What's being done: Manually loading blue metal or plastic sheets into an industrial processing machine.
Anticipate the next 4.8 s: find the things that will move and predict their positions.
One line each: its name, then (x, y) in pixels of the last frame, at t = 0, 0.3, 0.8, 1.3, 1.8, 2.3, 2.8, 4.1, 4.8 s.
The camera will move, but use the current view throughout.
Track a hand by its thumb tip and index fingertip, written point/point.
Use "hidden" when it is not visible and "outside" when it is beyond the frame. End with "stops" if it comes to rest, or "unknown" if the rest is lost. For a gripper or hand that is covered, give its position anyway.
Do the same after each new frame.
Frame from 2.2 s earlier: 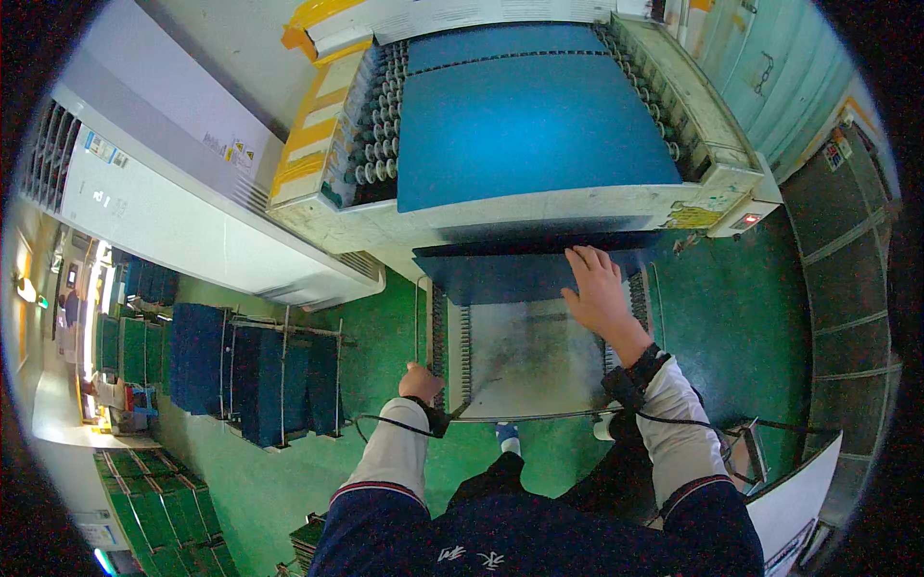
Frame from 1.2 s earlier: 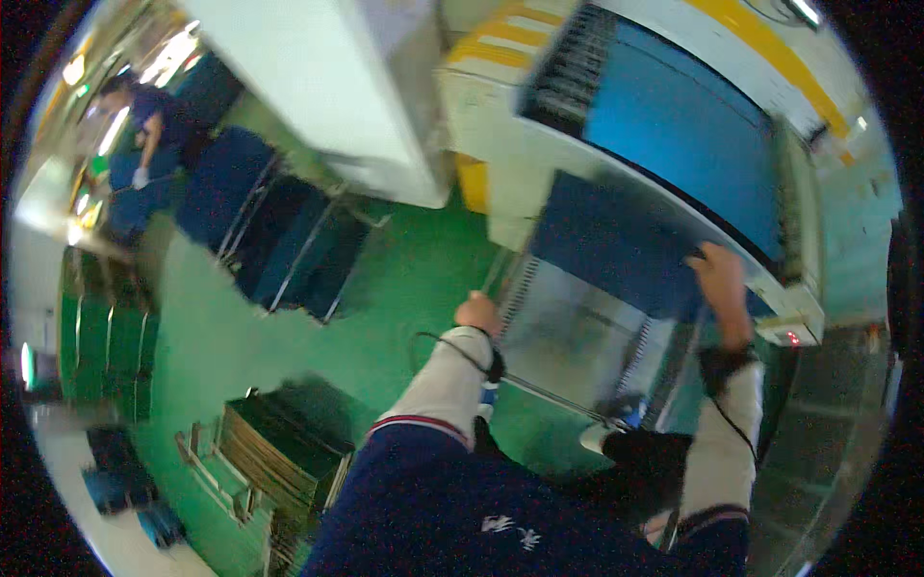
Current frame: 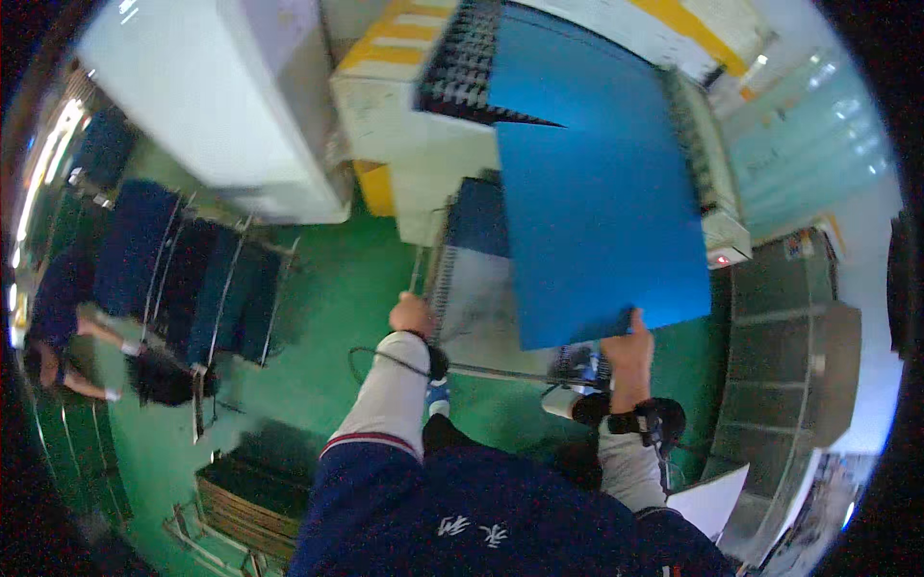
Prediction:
blue rectangular sheet: (603, 231) (610, 224) (617, 232) (613, 212) (604, 205) (611, 197) (613, 184) (610, 159) (606, 148)
right hand: (628, 311)/(619, 310) (608, 310)/(597, 306) (584, 317)/(574, 319) (580, 306)/(569, 311) (578, 305)/(571, 311) (594, 290)/(590, 294) (593, 276)/(588, 281) (594, 245)/(588, 255) (592, 230)/(585, 241)

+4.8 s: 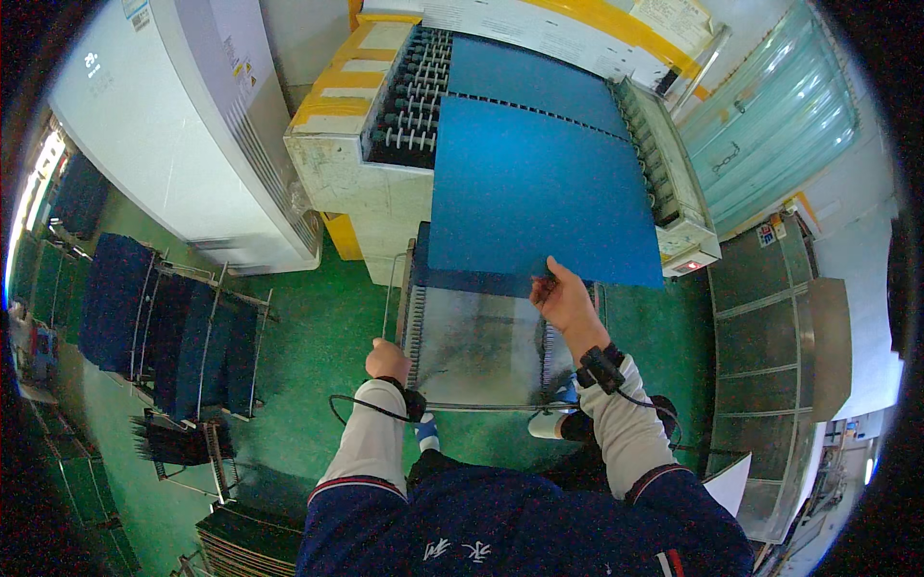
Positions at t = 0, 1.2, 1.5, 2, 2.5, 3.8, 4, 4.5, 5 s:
blue rectangular sheet: (543, 188) (542, 170) (541, 164) (543, 112) stops
blue rectangular sheet: hidden hidden hidden (497, 261) (497, 261) (495, 266) (495, 269) (499, 267) (529, 218)
right hand: (553, 258)/(548, 270) (551, 235)/(546, 248) (549, 230)/(544, 242) (548, 223)/(542, 231) (529, 259)/(536, 236) (530, 277)/(535, 267) (529, 276)/(535, 267) (539, 273)/(545, 267) (632, 240)/(638, 229)

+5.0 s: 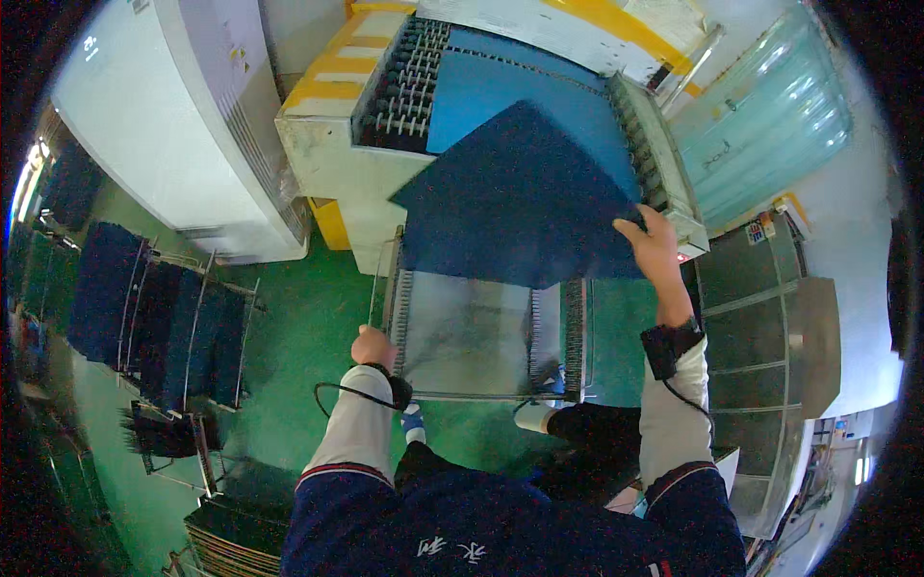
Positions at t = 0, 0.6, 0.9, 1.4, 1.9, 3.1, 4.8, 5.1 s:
blue rectangular sheet: (517, 202) (550, 256) (538, 257) (516, 250) (517, 243) (522, 221) (524, 191) (524, 186)
right hand: (620, 226)/(626, 216) (609, 319)/(596, 317) (584, 326)/(573, 323) (534, 334)/(526, 336) (535, 328)/(526, 330) (542, 313)/(533, 314) (549, 271)/(542, 272) (549, 265)/(542, 267)

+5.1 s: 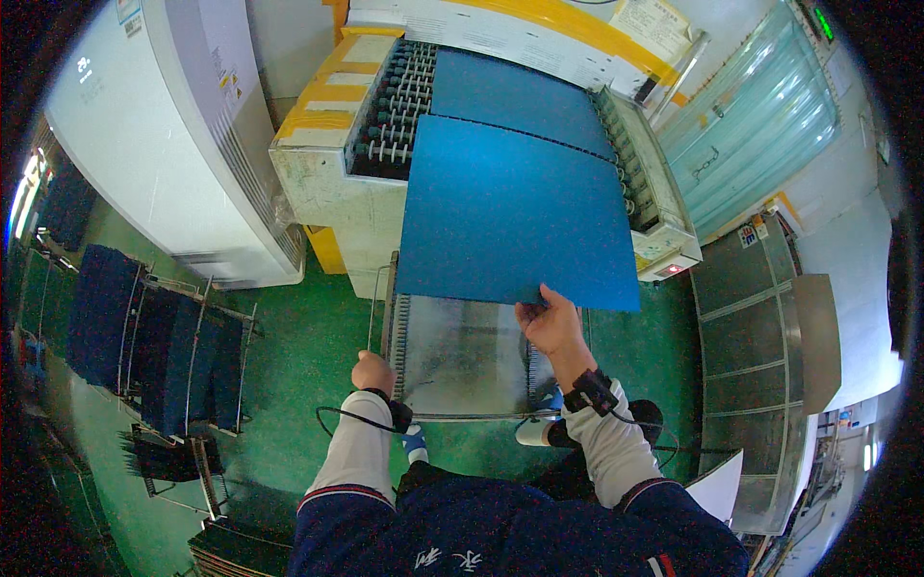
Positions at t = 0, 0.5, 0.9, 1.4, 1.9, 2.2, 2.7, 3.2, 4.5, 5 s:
blue rectangular sheet: (517, 209) (516, 202) (516, 196) (515, 188) (519, 181) (520, 178) (512, 154) stops
right hand: (543, 286)/(537, 289) (545, 278)/(538, 282) (545, 270)/(538, 275) (543, 262)/(539, 268) (544, 256)/(540, 264) (542, 254)/(536, 263) (512, 284)/(526, 251) (513, 273)/(521, 241) (515, 273)/(520, 255) (514, 274)/(520, 256)

